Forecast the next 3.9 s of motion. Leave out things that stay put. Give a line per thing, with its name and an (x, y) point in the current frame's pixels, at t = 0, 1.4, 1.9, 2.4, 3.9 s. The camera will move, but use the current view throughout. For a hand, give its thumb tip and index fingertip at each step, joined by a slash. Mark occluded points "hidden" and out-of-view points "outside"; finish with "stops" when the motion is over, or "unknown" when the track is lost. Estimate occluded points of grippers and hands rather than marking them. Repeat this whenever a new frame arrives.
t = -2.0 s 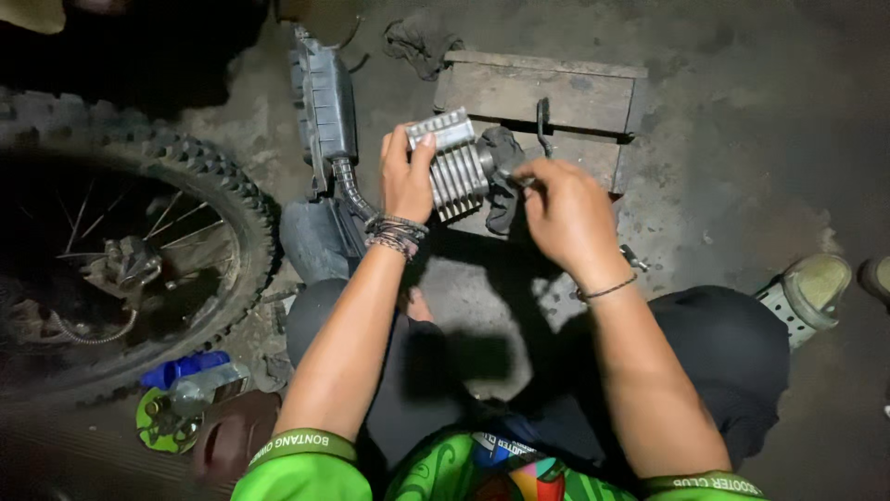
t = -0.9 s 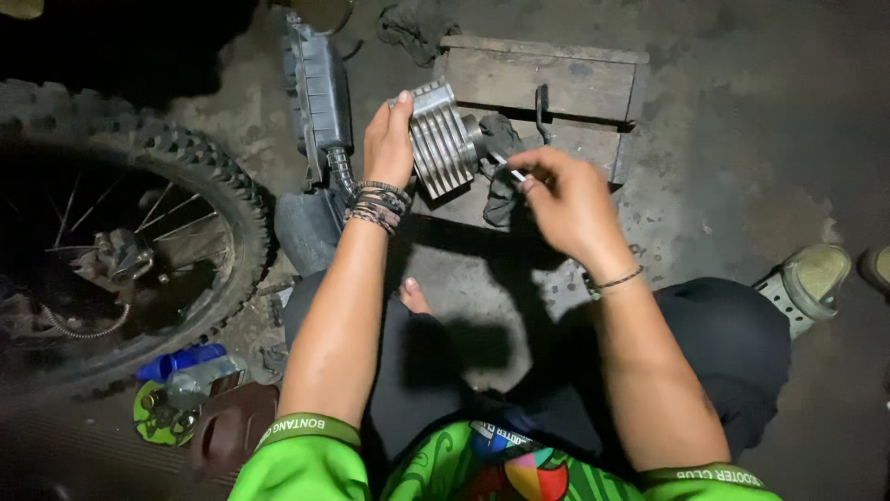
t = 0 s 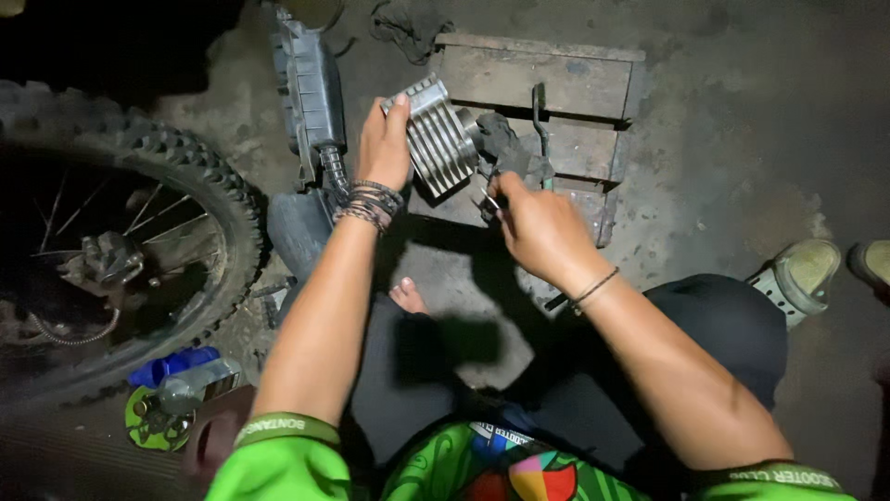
thin T-handle metal tool: (530, 253) (531, 219) (557, 204) (592, 198) (619, 188)
dark gray rag: (502, 154) (502, 154) (502, 154) (502, 154) (523, 172)
left hand: (398, 97)/(399, 100) (398, 72)/(389, 119) (397, 70)/(388, 119) (400, 68)/(383, 117) (410, 71)/(393, 119)
right hand: (507, 215)/(501, 194) (511, 188)/(498, 167) (509, 187)/(533, 163) (541, 166)/(547, 171) (561, 172)/(573, 182)

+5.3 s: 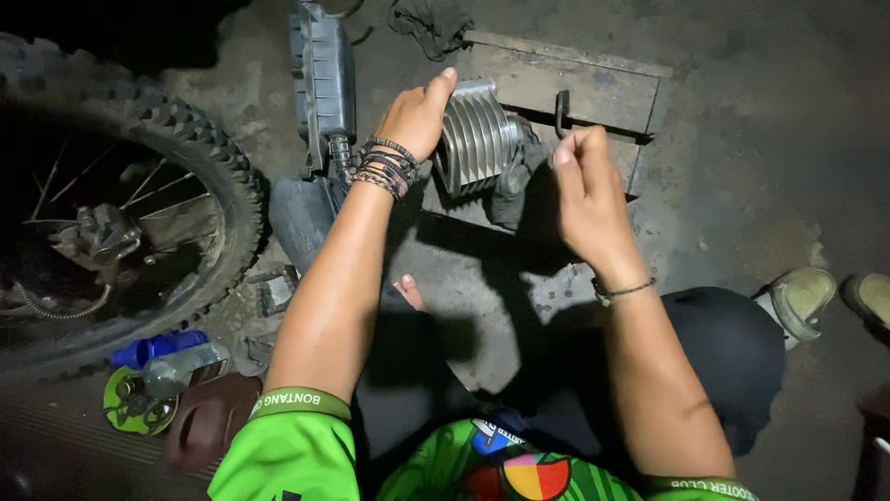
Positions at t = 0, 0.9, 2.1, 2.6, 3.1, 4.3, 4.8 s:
thin T-handle metal tool: (588, 220) (568, 237) (584, 236) (566, 216) (546, 229) (618, 205) (605, 156)
dark gray rag: (521, 178) (517, 182) (528, 175) (525, 169) (526, 157) (532, 163) (527, 154)
left hand: (451, 69)/(422, 116) (454, 69)/(432, 126) (455, 74)/(439, 129) (455, 73)/(441, 130) (443, 70)/(428, 118) (469, 87)/(441, 126) (488, 92)/(454, 99)
right hand: (564, 150)/(565, 163) (548, 207)/(542, 187) (550, 212)/(545, 187) (551, 205)/(534, 171) (534, 213)/(521, 177) (560, 205)/(548, 204) (548, 189)/(534, 189)

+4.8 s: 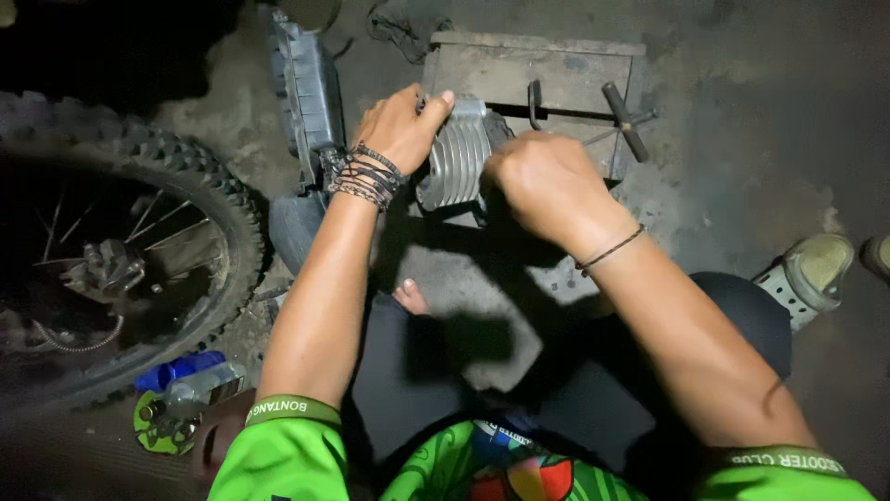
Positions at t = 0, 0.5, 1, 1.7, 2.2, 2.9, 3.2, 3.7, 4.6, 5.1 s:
finned metal engine cylinder: (455, 154) (456, 149) (450, 155) (449, 150) (445, 144) (446, 147) (450, 149) (452, 145) (457, 132) (455, 132)
thin T-handle metal tool: (577, 143) (632, 118) (600, 129) (586, 138) (573, 155) (586, 157) (595, 159) (591, 158) (549, 184) (549, 188)
dark gray rag: (496, 150) (512, 167) (503, 174) (502, 174) (494, 172) (490, 170) (491, 171) (491, 171) (494, 155) (493, 152)
left hand: (449, 94)/(424, 104) (440, 86)/(408, 86) (439, 94)/(410, 87) (434, 90)/(417, 123) (424, 82)/(400, 118) (428, 84)/(409, 122) (430, 86)/(416, 123) (432, 84)/(420, 120) (420, 73)/(413, 106) (420, 76)/(417, 111)
right hand: (523, 183)/(509, 185) (553, 135)/(537, 125) (531, 138)/(517, 136) (536, 136)/(524, 140) (519, 145)/(512, 146) (527, 157)/(524, 150) (534, 158)/(522, 154) (526, 152)/(521, 146) (518, 165)/(503, 145) (519, 174)/(509, 153)

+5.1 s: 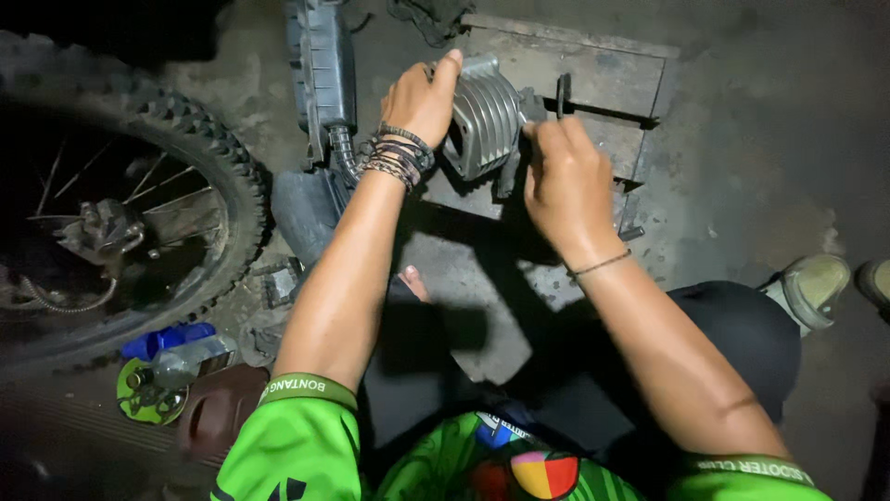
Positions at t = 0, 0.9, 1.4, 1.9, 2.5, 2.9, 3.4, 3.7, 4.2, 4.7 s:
finned metal engine cylinder: (481, 117) (471, 109) (476, 118) (475, 117) (470, 115) (469, 112) (464, 111) (468, 111) (462, 110) (470, 119)
thin T-handle metal tool: (574, 182) (566, 190) (582, 204) (574, 203) (568, 194) (554, 206) (548, 204) (546, 203) (543, 202) (574, 206)
left hand: (454, 54)/(443, 91) (434, 44)/(437, 95) (444, 52)/(435, 98) (441, 55)/(432, 101) (436, 53)/(437, 96) (430, 54)/(433, 100) (426, 54)/(433, 96) (428, 54)/(434, 97) (423, 58)/(432, 90) (431, 64)/(428, 104)
right hand: (545, 166)/(537, 143) (539, 177)/(523, 146) (552, 187)/(528, 161) (554, 191)/(540, 168) (541, 180)/(529, 151) (545, 183)/(531, 160) (538, 179)/(532, 146) (541, 172)/(528, 145) (537, 163)/(520, 134) (543, 187)/(530, 163)

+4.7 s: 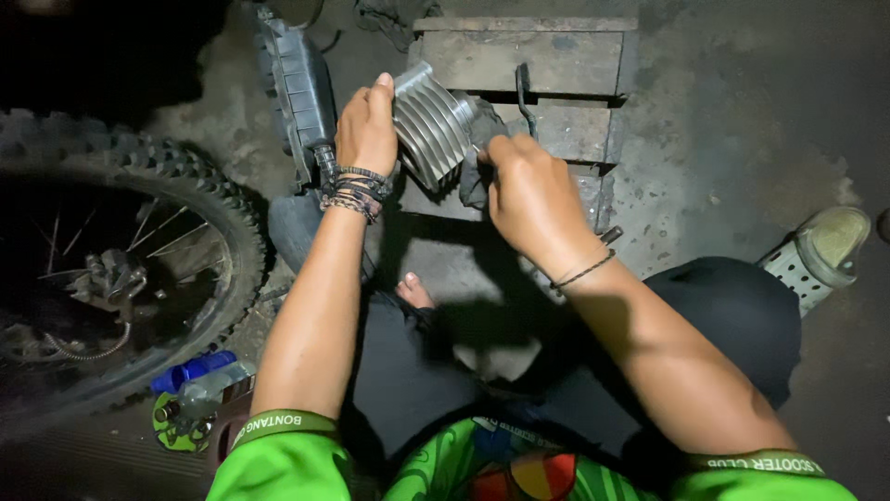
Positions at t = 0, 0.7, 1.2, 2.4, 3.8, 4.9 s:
finned metal engine cylinder: (431, 125) (426, 128) (431, 136) (405, 129) (428, 146) (427, 147)
thin T-handle metal tool: (542, 199) (548, 188) (610, 201) (592, 198) (546, 220) (535, 221)
left hand: (381, 78)/(389, 117) (380, 81)/(391, 111) (387, 84)/(387, 112) (356, 93)/(367, 80) (388, 99)/(381, 125) (398, 117)/(388, 119)
right hand: (508, 184)/(491, 163) (507, 168)/(495, 161) (546, 190)/(528, 193) (542, 180)/(507, 161) (510, 211)/(484, 198) (498, 213)/(478, 203)

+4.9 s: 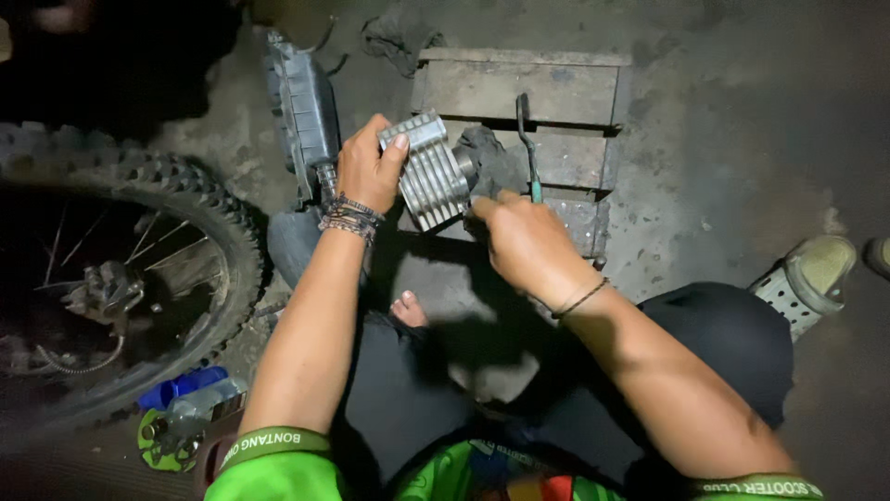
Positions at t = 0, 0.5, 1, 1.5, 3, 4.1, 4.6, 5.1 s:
finned metal engine cylinder: (431, 170) (429, 166) (427, 173) (428, 169) (406, 185) (405, 179) (406, 179) (410, 191)
thin T-handle metal tool: (534, 244) (538, 260) (527, 245) (517, 246) (478, 274) (653, 234) (566, 250) (500, 281)
left hand: (404, 140)/(394, 142) (414, 140)/(394, 141) (405, 148)/(389, 157) (419, 146)/(387, 157) (381, 152)/(387, 156) (381, 144)/(392, 152) (384, 141)/(394, 153) (402, 144)/(405, 159)
right hand: (498, 235)/(479, 224) (520, 252)/(496, 224) (498, 231)/(482, 217) (492, 228)/(479, 215) (467, 248)/(450, 241) (610, 138)/(588, 150) (522, 181)/(502, 166) (460, 241)/(443, 214)

